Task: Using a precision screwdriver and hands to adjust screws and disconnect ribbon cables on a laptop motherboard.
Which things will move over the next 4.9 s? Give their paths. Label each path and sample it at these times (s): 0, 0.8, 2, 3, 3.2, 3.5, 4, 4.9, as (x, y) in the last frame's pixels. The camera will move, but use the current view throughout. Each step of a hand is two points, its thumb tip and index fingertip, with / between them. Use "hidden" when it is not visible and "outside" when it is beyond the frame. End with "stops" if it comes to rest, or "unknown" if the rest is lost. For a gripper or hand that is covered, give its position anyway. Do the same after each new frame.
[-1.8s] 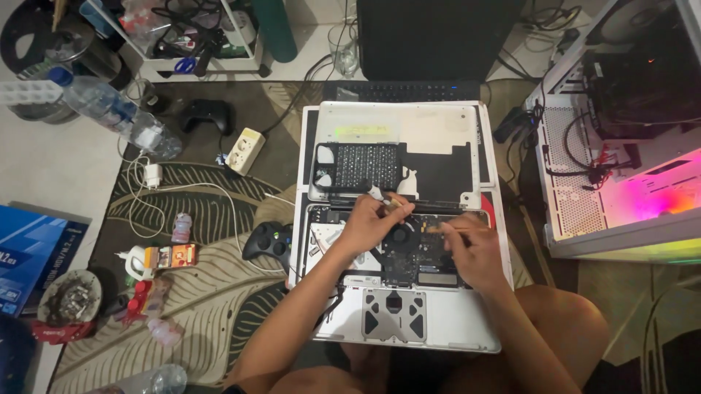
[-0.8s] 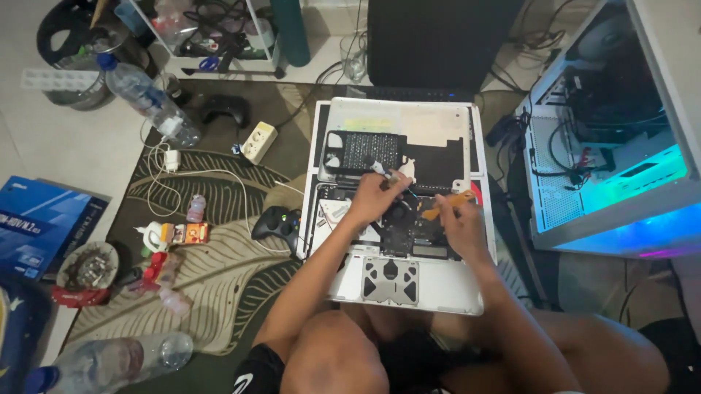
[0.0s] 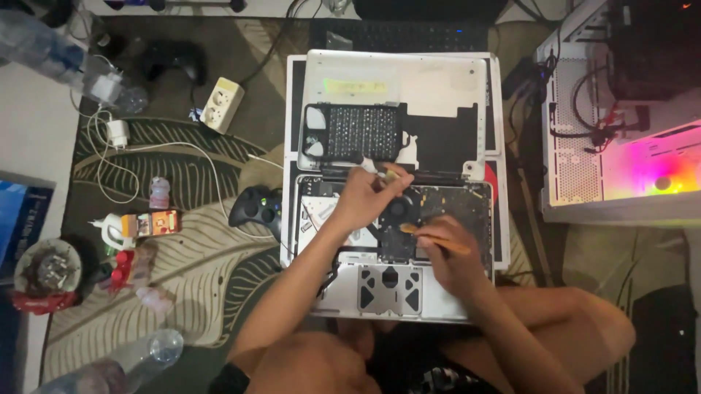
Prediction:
small orange-handled brush: (435, 239) (429, 237) (457, 217) (459, 210) (463, 210) (457, 205) stops
left hand: (405, 183)/(407, 183) (404, 177)/(405, 178) (403, 174)/(404, 173) (405, 172)/(400, 183) (408, 168)/(395, 191) (405, 173)/(403, 179) (402, 174)/(402, 172) (401, 170)/(397, 186)
right hand: (420, 238)/(415, 234) (412, 238)/(412, 243) (442, 210)/(444, 217) (444, 206)/(440, 212) (447, 203)/(445, 210) (441, 203)/(436, 203) (439, 201)/(434, 198) (451, 194)/(446, 211)

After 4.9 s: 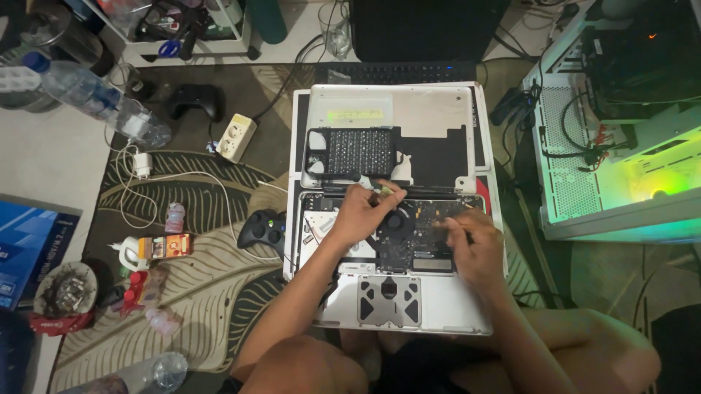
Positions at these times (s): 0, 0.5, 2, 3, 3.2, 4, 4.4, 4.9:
left hand: (400, 195)/(396, 211) (400, 196)/(400, 202) (400, 196)/(398, 205) (400, 196)/(400, 197) (400, 194)/(398, 201) (401, 192)/(393, 210) (400, 196)/(400, 196) (400, 196)/(398, 202)
right hand: (449, 218)/(445, 235) (450, 219)/(444, 235) (446, 215)/(439, 220) (454, 215)/(444, 231) stops

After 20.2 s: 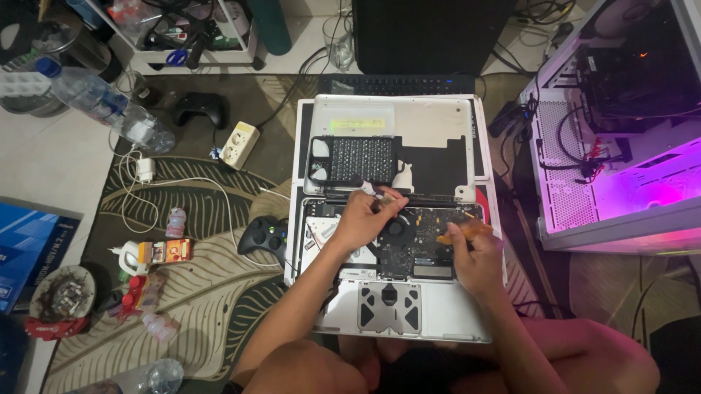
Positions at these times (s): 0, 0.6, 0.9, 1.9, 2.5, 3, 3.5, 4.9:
small crumpled silver tube: (373, 192) (373, 193) (374, 192) (373, 192) (373, 191) (374, 191) (374, 192) (359, 203)
left hand: (402, 205)/(403, 206) (401, 205)/(402, 204) (400, 205)/(402, 205) (402, 206)/(402, 205) (402, 204)/(402, 204) (402, 204)/(402, 204) (401, 203)/(402, 204) (385, 216)/(383, 223)
right hand: (452, 228)/(447, 242) (451, 227)/(446, 241) (451, 226)/(446, 242) (451, 225)/(447, 240) (451, 227)/(446, 241) (452, 225)/(447, 241) (452, 226)/(447, 239) (436, 232)/(433, 243)

